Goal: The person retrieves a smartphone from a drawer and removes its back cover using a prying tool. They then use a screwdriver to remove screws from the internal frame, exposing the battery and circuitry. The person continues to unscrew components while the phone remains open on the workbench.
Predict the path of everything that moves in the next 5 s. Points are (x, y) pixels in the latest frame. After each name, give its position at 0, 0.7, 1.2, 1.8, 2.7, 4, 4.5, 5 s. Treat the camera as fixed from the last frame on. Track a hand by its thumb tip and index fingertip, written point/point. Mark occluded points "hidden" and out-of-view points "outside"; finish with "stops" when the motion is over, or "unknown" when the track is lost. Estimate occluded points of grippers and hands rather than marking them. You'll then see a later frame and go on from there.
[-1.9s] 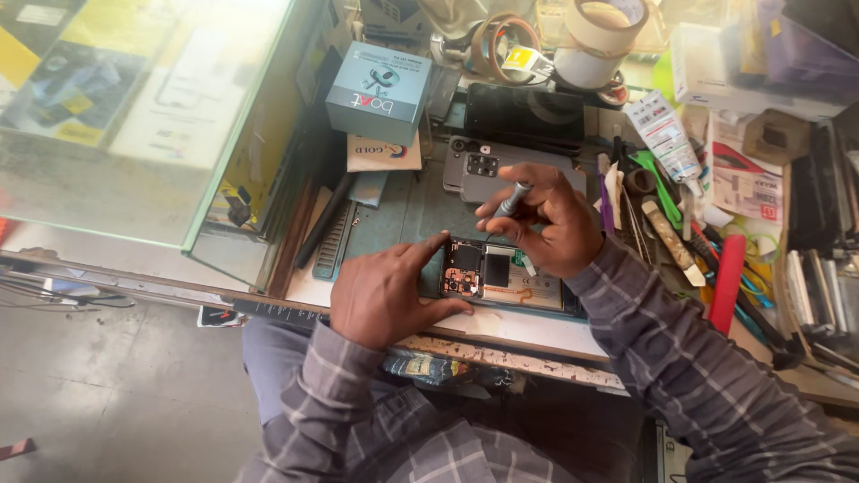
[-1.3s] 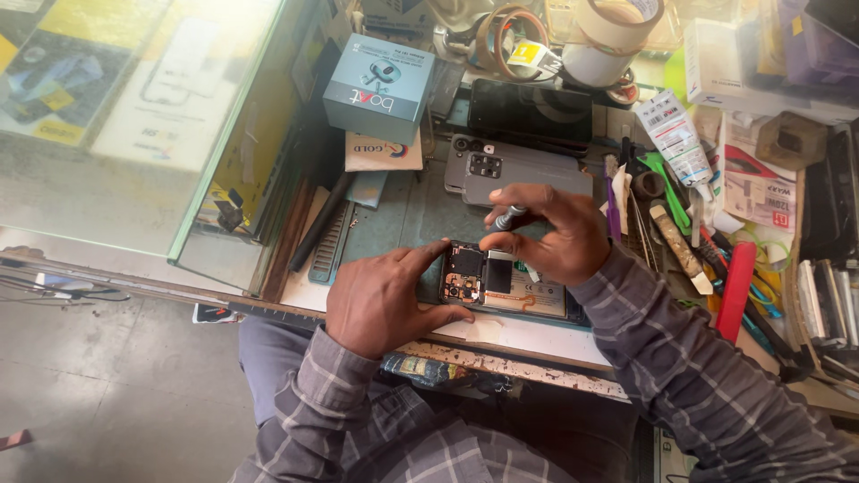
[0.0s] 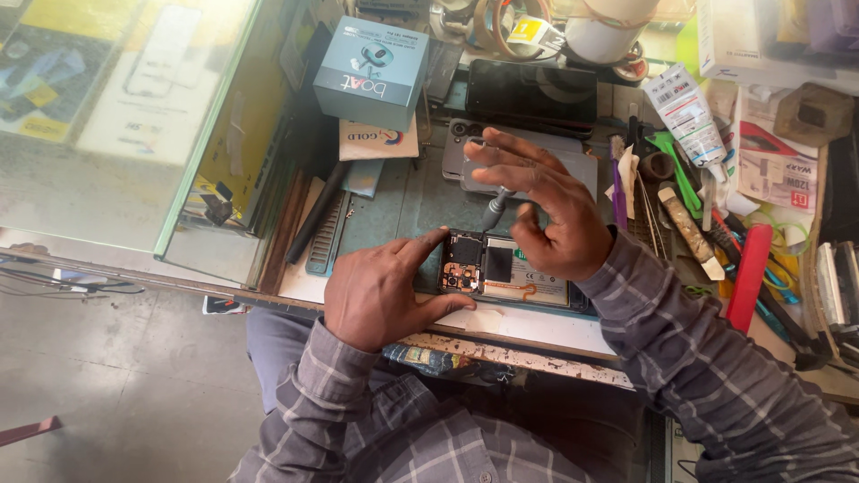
silver precision screwdriver: (497, 207) (495, 206) (498, 210) (498, 201) (585, 124) (486, 235) (491, 247) (485, 245)
right hand: (520, 210)/(479, 176) (522, 212)/(478, 176) (516, 206)/(479, 176) (490, 227)/(486, 154) (562, 128)/(581, 112) (482, 258)/(469, 202) (477, 275)/(483, 225) (484, 270)/(460, 227)

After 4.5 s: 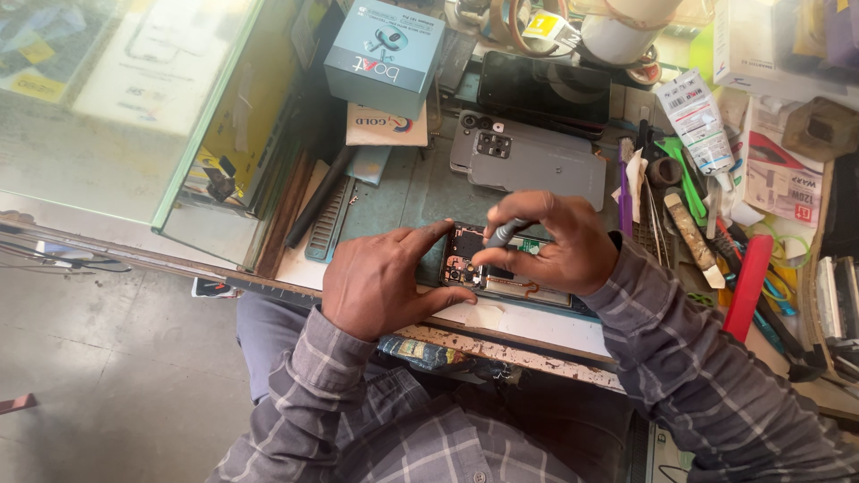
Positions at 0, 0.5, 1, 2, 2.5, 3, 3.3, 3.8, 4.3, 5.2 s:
silver precision screwdriver: (501, 237) (496, 235) (501, 231) (502, 227) (499, 228) (501, 224) (545, 156) (595, 123) (600, 120) (494, 201)
left hand: (475, 304)/(448, 220) (473, 303)/(446, 220) (472, 301)/(448, 219) (473, 301)/(448, 220) (472, 299)/(448, 219) (473, 300)/(448, 219) (472, 300)/(448, 218) (471, 299)/(446, 219) (471, 300)/(444, 219) (470, 302)/(437, 242)
right hand: (485, 266)/(495, 214) (492, 260)/(473, 215) (511, 239)/(483, 204) (521, 235)/(488, 196) (503, 246)/(484, 197) (507, 239)/(489, 179) (531, 176)/(563, 98) (575, 128)/(591, 112) (577, 121)/(593, 110) (479, 222)/(482, 175)

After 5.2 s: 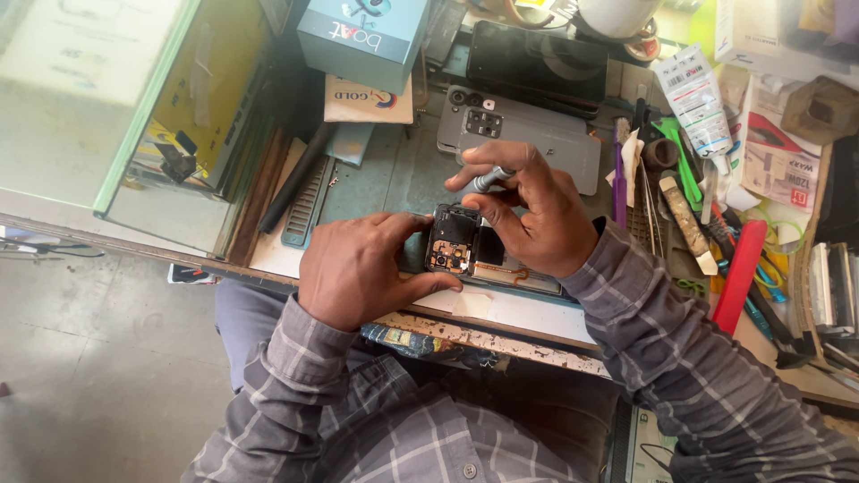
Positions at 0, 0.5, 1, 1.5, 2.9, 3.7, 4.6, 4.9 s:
silver precision screwdriver: (483, 182) (466, 189) (465, 181) (473, 180) (474, 176) (566, 104) (545, 136) (476, 205)
right hand: (467, 205)/(471, 154) (452, 214)/(443, 154) (476, 196)/(453, 141) (479, 182)/(456, 138) (459, 204)/(457, 126) (539, 118)/(556, 93) (518, 153)/(540, 114) (466, 230)/(470, 159)

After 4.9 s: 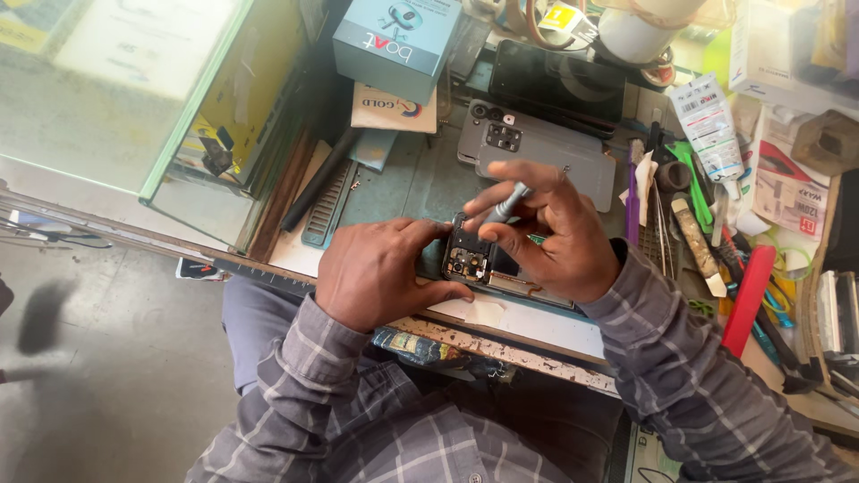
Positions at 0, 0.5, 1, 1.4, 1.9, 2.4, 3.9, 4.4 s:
silver precision screwdriver: (501, 212) (488, 238) (481, 239) (470, 240) (475, 234) (476, 232) (478, 222) (496, 204)
right hand: (489, 236)/(498, 168) (475, 265)/(485, 212) (469, 266)/(480, 218) (467, 259)/(454, 210) (489, 237)/(463, 197) (488, 235)/(462, 193) (477, 252)/(474, 183) (497, 227)/(506, 135)

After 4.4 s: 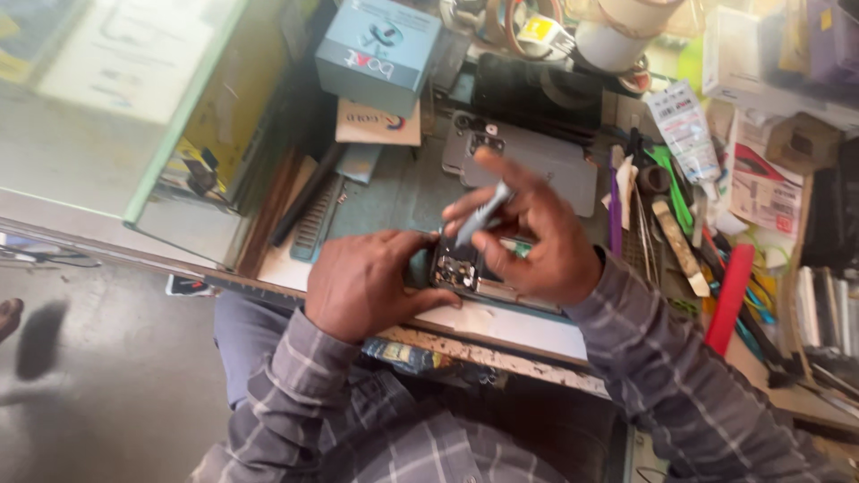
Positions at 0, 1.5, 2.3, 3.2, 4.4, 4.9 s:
silver precision screwdriver: (479, 217) (495, 232) (473, 260) stops
right hand: (481, 239)/(485, 150) (491, 259)/(506, 173) (463, 290)/(463, 235) (478, 274)/(454, 249) (488, 262)/(462, 227) (487, 259)/(457, 225)

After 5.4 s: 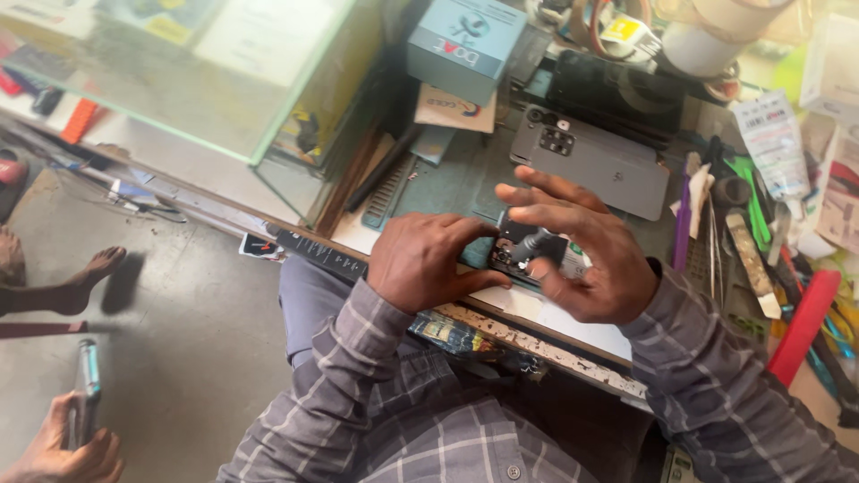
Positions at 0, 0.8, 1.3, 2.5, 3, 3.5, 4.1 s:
silver precision screwdriver: (530, 247) (531, 236) (693, 118) (687, 127) (651, 157) (678, 151) (619, 191)
opened smartphone with exposed battery: (553, 260) (560, 257) (566, 253) (566, 253) (567, 258) (547, 247) (512, 228)
left hand: (505, 283)/(491, 236) (505, 281)/(489, 235) (507, 277)/(489, 229) (506, 278)/(493, 220) (510, 281)/(520, 198) (489, 264)/(501, 187) (487, 267)/(462, 178)
right hand: (534, 254)/(516, 217) (527, 253)/(519, 189) (658, 133)/(715, 70) (664, 123)/(668, 120) (621, 158)/(630, 151) (653, 149)/(664, 114) (593, 201)/(617, 137)

